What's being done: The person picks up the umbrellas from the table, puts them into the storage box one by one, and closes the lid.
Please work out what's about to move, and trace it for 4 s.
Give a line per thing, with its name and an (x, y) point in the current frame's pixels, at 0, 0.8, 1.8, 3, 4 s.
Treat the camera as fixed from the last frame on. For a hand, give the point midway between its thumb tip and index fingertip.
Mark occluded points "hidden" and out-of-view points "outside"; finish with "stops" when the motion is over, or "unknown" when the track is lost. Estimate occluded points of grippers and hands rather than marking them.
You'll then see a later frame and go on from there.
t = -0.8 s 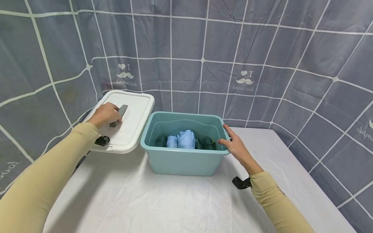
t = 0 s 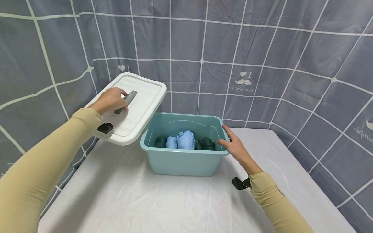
white box lid with gray handle: (126, 106) (149, 107) (174, 119) (183, 126) (185, 127)
left hand: (124, 101) (148, 102) (172, 113) (181, 120) (155, 124)

